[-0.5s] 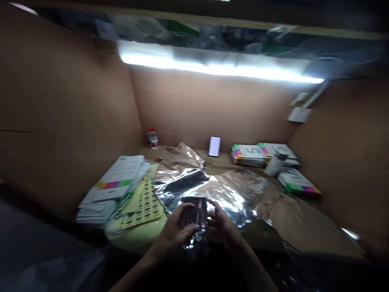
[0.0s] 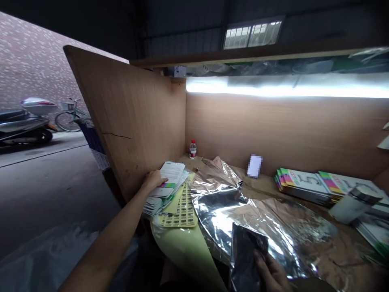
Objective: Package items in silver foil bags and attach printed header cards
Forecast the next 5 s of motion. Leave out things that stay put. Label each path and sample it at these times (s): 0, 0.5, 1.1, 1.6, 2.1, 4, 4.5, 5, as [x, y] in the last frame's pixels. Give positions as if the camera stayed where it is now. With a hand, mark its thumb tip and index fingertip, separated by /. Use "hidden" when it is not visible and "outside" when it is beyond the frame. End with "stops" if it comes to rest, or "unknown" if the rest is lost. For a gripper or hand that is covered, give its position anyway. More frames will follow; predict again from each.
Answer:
folded silver foil balloon: [248, 258] [232, 243] [244, 240] [254, 242] outside outside [242, 283] [243, 286]
white printed card sleeve with rainbow stripe: [168, 178] [190, 194] [225, 237] [235, 246] [222, 227] hidden hidden [218, 215]
left hand: [169, 178]/[162, 175] [184, 183]/[183, 183] [208, 227]/[222, 235] [221, 235]/[237, 248] [203, 217]/[230, 217] unknown
right hand: [253, 250]/[246, 241] [242, 228]/[235, 225] [256, 226]/[246, 226] [266, 230]/[259, 231] [264, 279]/[244, 268] [254, 259]/[239, 263] [252, 253]/[241, 250] unknown

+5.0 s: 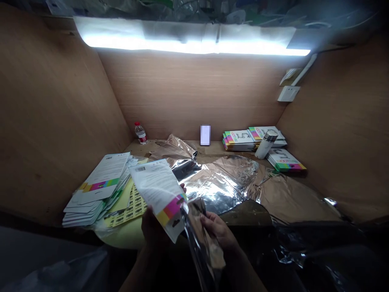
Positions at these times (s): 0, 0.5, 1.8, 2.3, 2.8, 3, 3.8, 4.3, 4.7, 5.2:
white printed card sleeve with rainbow stripe: [161, 195] [169, 191] [202, 197] [202, 208] [202, 200] [201, 199] stops
left hand: [153, 208]/[175, 190] [153, 203]/[175, 182] [195, 197]/[194, 184] [204, 247]/[201, 219] [198, 218]/[197, 224] [198, 213]/[196, 218] [134, 213]/[145, 208] [137, 217]/[148, 210] stops

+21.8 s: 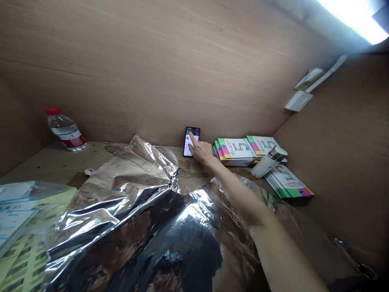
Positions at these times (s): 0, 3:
right hand: [190, 146]/[193, 134] outside

